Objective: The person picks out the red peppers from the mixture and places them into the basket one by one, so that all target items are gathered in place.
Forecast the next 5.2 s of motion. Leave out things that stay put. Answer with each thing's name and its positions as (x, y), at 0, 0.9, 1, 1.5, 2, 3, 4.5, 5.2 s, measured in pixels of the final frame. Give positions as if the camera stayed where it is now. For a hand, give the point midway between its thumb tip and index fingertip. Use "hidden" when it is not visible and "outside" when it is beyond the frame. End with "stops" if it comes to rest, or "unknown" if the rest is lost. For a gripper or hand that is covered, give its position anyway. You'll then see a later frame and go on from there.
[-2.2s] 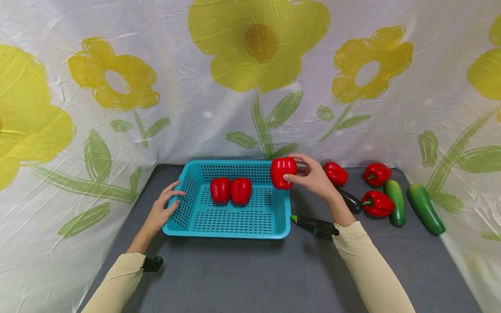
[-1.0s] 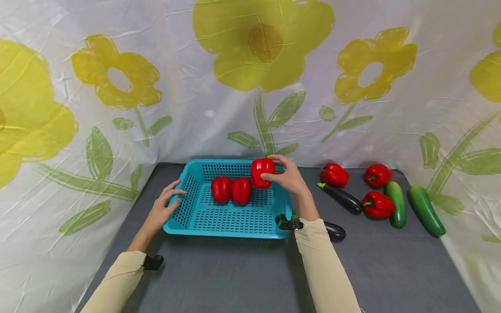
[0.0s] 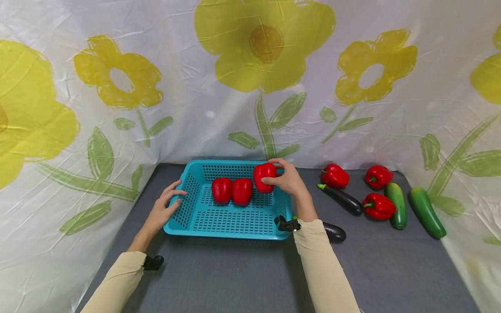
red bell pepper: (265, 177) (265, 197) stops
right hand: (260, 170) (262, 165) (263, 165) (271, 165) (279, 171) (305, 183) (362, 195) (376, 196)

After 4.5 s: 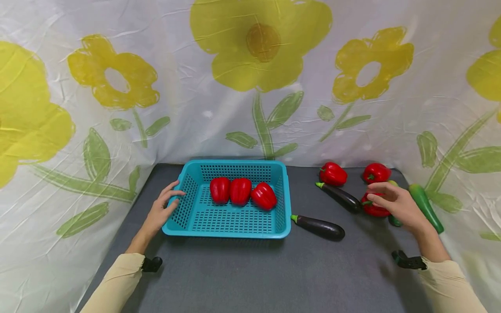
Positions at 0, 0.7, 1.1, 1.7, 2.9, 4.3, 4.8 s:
red bell pepper: (377, 205) (377, 205) (377, 205) (376, 203) (377, 200) (357, 197) (344, 191)
right hand: (361, 193) (374, 194) (369, 196) (363, 199) (367, 194) (348, 193) (337, 189)

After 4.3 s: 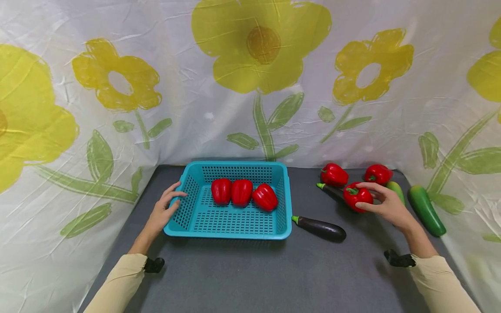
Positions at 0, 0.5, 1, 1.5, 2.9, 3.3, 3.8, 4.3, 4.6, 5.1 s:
red bell pepper: (358, 197) (345, 192) (329, 187) (316, 184) (277, 178) (264, 178) (244, 178) (226, 184) (218, 189) (213, 192)
right hand: (349, 194) (338, 190) (323, 186) (310, 183) (273, 174) (259, 174) (240, 174) (222, 179) (215, 183) (208, 187)

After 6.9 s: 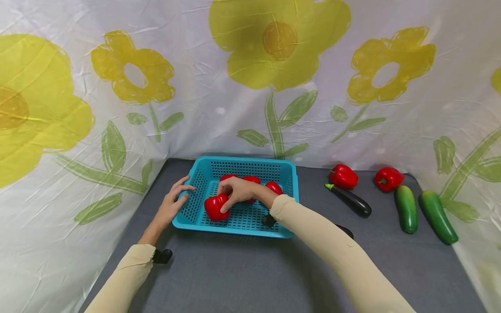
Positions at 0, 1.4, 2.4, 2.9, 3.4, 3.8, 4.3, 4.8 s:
red bell pepper: (217, 207) (223, 215) stops
right hand: (214, 203) (220, 210) (224, 210) (226, 211) (225, 210) (225, 209) (225, 209) (226, 203)

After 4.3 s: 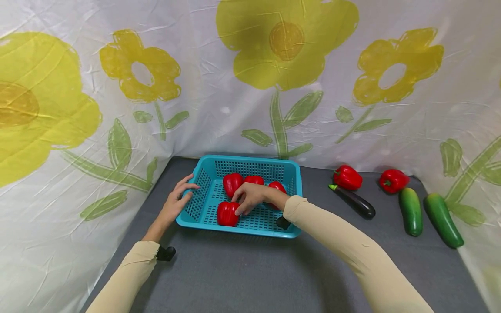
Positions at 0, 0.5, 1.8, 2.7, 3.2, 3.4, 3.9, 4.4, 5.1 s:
right hand: (229, 208) (230, 203) (272, 171) (331, 162) (345, 165) (344, 168) (337, 170) (336, 170) (343, 168)

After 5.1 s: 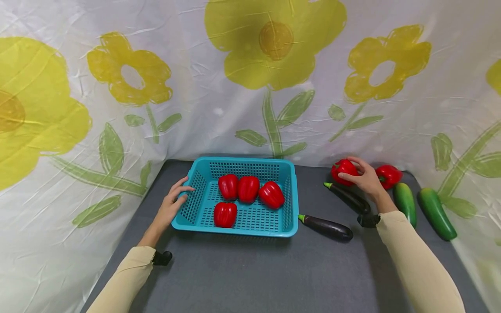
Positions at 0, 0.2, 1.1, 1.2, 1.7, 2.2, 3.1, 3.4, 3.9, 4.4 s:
red bell pepper: (344, 172) (344, 173) (345, 174) (343, 174) (335, 173) (323, 173) (298, 172) (287, 174) (276, 178) (271, 179)
right hand: (337, 166) (336, 166) (340, 164) (338, 165) (328, 168) (318, 168) (294, 167) (284, 167) (273, 170) (269, 169)

